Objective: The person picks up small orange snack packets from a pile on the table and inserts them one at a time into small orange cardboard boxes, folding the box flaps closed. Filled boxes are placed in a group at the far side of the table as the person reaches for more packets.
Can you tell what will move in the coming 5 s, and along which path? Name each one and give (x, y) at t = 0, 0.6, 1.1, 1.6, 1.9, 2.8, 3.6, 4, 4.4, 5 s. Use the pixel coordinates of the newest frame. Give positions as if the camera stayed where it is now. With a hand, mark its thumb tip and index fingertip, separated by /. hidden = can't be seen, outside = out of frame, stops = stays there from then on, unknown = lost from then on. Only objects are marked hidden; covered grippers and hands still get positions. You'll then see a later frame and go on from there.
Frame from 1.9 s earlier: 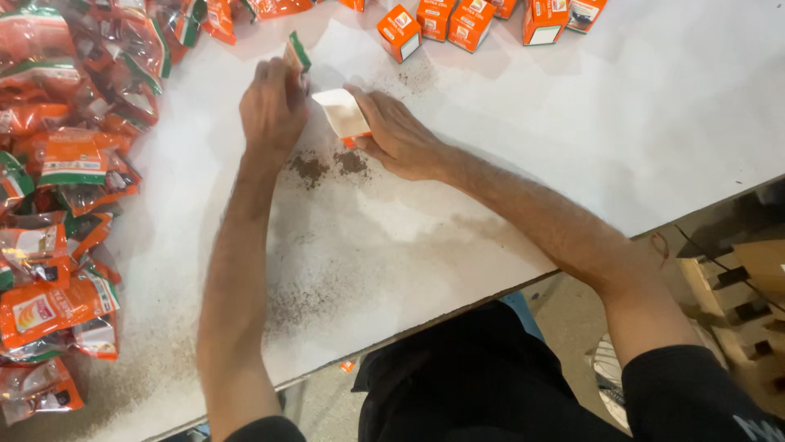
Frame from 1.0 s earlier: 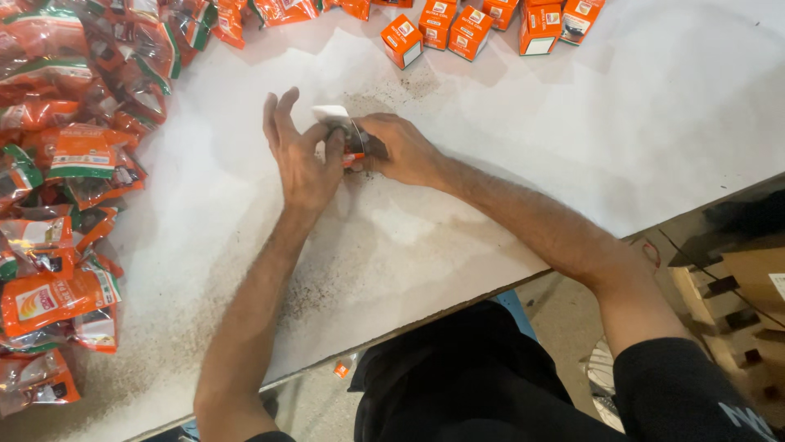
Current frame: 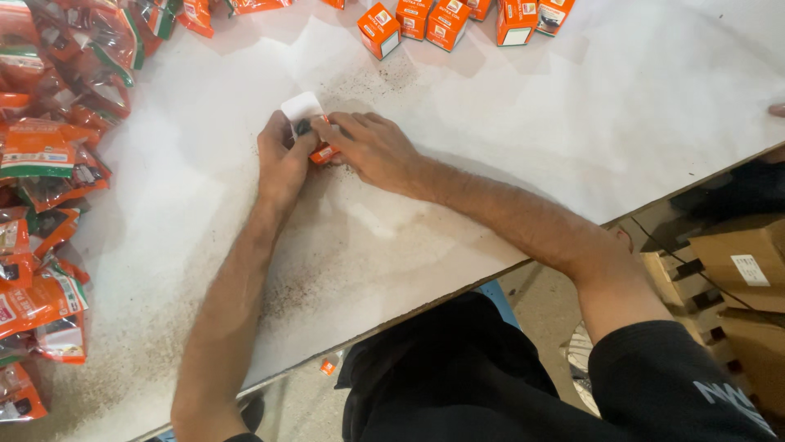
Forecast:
small orange cardboard box: hidden hidden hidden hidden hidden outside (291, 56) (324, 112) (318, 128) (324, 135)
orange and green snack packet: hidden hidden hidden hidden hidden hidden (172, 112) (172, 112) (200, 114) (320, 141)
left hand: (309, 132)/(312, 123) (306, 126)/(306, 115) (325, 147)/(323, 131) (330, 162)/(325, 142) (290, 131)/(277, 108) outside (292, 100)/(258, 60) (248, 131)/(243, 74) (220, 130)/(216, 102) (332, 160)/(312, 124)
right hand: (338, 159)/(317, 122) (339, 156)/(324, 127) (336, 157)/(335, 119) (331, 166)/(305, 110) (398, 62)/(378, 21) (327, 111)/(308, 64) (325, 151)/(331, 67) (342, 138)/(337, 89) (340, 150)/(330, 93) (351, 154)/(324, 113)

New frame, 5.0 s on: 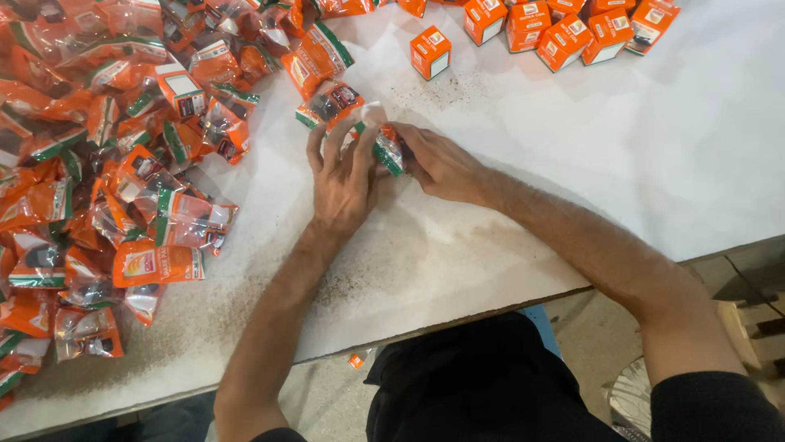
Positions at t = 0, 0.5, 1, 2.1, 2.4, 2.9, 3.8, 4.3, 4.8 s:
orange and green snack packet: (331, 106) (331, 106) (331, 106) (331, 106) (331, 106) (331, 106) (331, 106) (338, 116) (401, 134)
left hand: (391, 166)/(377, 130) (380, 144)/(349, 119) (351, 143)/(368, 135) (382, 171)/(378, 160) (378, 173)/(380, 162) (258, 145)/(208, 124) (306, 91)/(290, 60) (341, 131)/(331, 115) (393, 153)/(383, 125)
right hand: (411, 162)/(390, 120) (406, 166)/(395, 102) (398, 169)/(377, 139) (397, 170)/(385, 131) (392, 175)/(372, 116) (483, 62)/(486, 20) (408, 146)/(390, 109) (402, 162)/(397, 117) (402, 167)/(395, 126)

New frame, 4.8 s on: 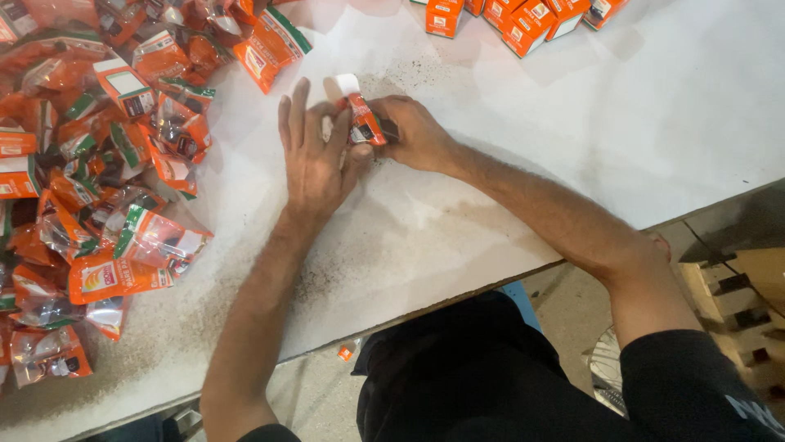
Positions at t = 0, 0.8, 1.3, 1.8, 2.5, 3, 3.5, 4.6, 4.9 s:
small orange cardboard box: (368, 120) (349, 125) (351, 130) (366, 128) (419, 25) stops
orange and green snack packet: (363, 119) (349, 127) hidden hidden hidden hidden hidden hidden hidden
small orange cardboard box: (125, 88) (125, 88) (125, 88) (125, 88) (123, 81) (390, 66) (359, 112) (344, 125) (344, 129)
orange and green snack packet: (271, 48) (271, 48) (271, 48) (271, 48) (271, 48) (271, 48) (308, 106) (346, 131) hidden
left hand: (360, 141)/(347, 112) (348, 121)/(347, 107) (344, 126)/(344, 113) (362, 139)/(357, 128) (139, 73)/(82, 62) (338, 80)/(327, 31) (316, 122)/(298, 91) (334, 127)/(321, 109) (337, 127)/(338, 117)
right hand: (371, 154)/(360, 113) (368, 155)/(354, 111) (368, 153)/(362, 118) (363, 149)/(368, 103) (377, 100)/(388, 44) (373, 100)/(386, 48) (367, 140)/(362, 95) (355, 157)/(359, 99) (363, 154)/(347, 124)

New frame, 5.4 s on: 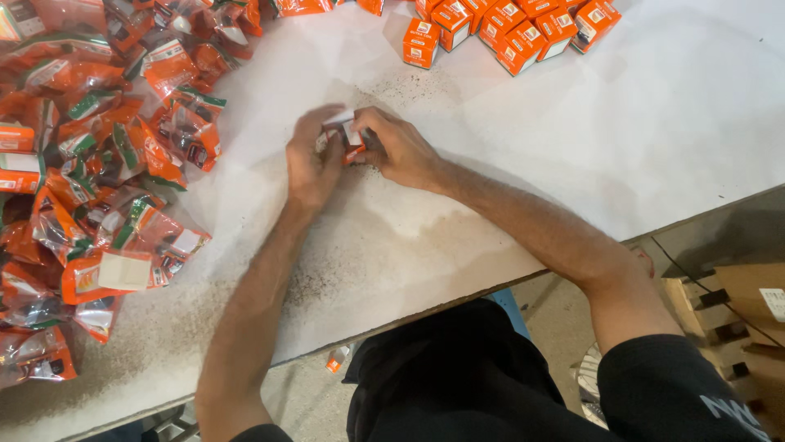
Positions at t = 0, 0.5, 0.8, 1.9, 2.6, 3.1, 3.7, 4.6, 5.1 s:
small orange cardboard box: (348, 138) (354, 136) (351, 136) (425, 70) (425, 70) (425, 70) (425, 70) (425, 70) hidden
small orange cardboard box: (113, 273) (113, 273) (113, 273) (345, 138) (359, 126) (348, 134) (347, 137) (357, 142) (478, 78)
orange and green snack packet: hidden hidden hidden (209, 138) (345, 142) (338, 144) hidden hidden hidden
orange and green snack packet: (190, 126) (190, 126) (190, 126) (205, 116) (259, 130) stops
left hand: (334, 139)/(338, 115) (354, 152)/(349, 139) (343, 190)/(342, 149) (242, 154)/(227, 124) (348, 151)/(347, 133) (341, 137)/(333, 127) (334, 136)/(333, 136) (341, 171)/(338, 151) (333, 168)/(323, 144)
right hand: (357, 158)/(356, 127) (360, 152)/(361, 120) (374, 151)/(352, 125) (352, 169)/(345, 126) (356, 168)/(346, 119) (354, 170)/(352, 114) (357, 167)/(343, 137) (351, 164)/(335, 119) (452, 107)/(460, 62)

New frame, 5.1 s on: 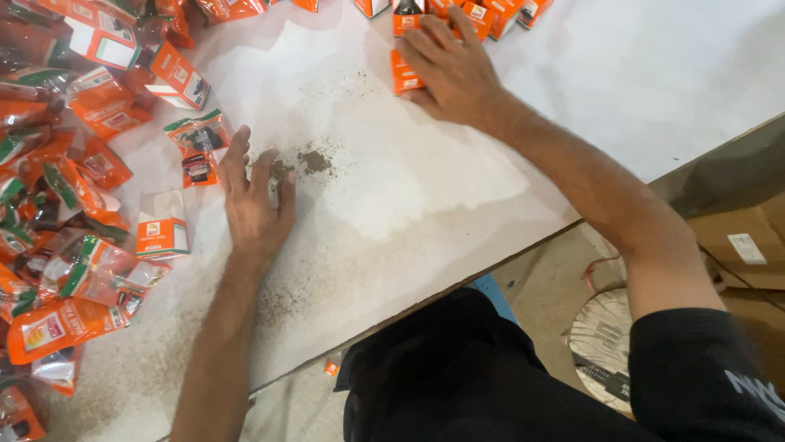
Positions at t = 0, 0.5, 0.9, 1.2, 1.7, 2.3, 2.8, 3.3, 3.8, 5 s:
small orange cardboard box: hidden hidden (306, 134) (314, 149) (315, 151) (314, 161) (323, 153) (325, 158) hidden hidden
small orange cardboard box: hidden hidden hidden hidden hidden (291, 56) (291, 56) (291, 56) (295, 37) (315, 134)
orange and green snack packet: (200, 147) (200, 147) (200, 147) (200, 147) (200, 147) (200, 147) (200, 147) (200, 147) (200, 147) (322, 143)
left hand: (289, 176)/(275, 153) (294, 179)/(280, 150) (319, 155)/(272, 121) (313, 153)/(298, 137) (304, 142)/(302, 145) (308, 150)/(308, 144) (317, 166)/(314, 152) (326, 184)/(325, 162) (324, 59)/(311, 38) (327, 159)/(317, 138)

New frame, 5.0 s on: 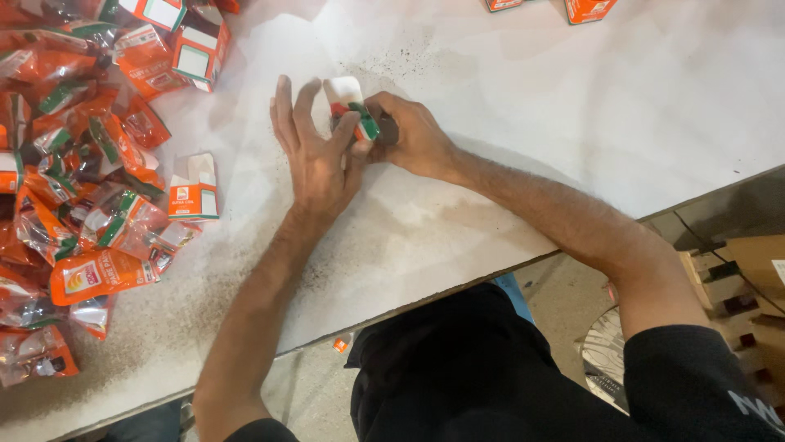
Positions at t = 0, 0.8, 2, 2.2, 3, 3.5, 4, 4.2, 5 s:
small orange cardboard box: (352, 113) (354, 122) (363, 131) (356, 133) hidden hidden hidden hidden hidden
small orange cardboard box: (199, 52) (199, 52) (199, 52) (199, 52) (373, 76) (349, 118) (360, 120) (351, 115) (346, 122)
orange and green snack packet: (147, 61) (147, 61) (147, 61) (147, 61) (147, 61) (241, 116) (346, 117) (353, 122) (344, 121)
left hand: (360, 140)/(352, 118) (360, 121)/(354, 107) (363, 144)/(356, 137) (361, 157)/(355, 145) (278, 93)/(248, 45) (264, 121)/(220, 83) (356, 133)/(356, 104) (362, 131)/(354, 108) (337, 122)/(344, 110)
right hand: (361, 157)/(362, 114) (367, 156)/(368, 100) (368, 152)/(369, 115) (367, 155)/(351, 116) (364, 108)/(370, 72) (354, 145)/(350, 101) (365, 149)/(360, 105) (365, 152)/(355, 103) (365, 148)/(346, 115)

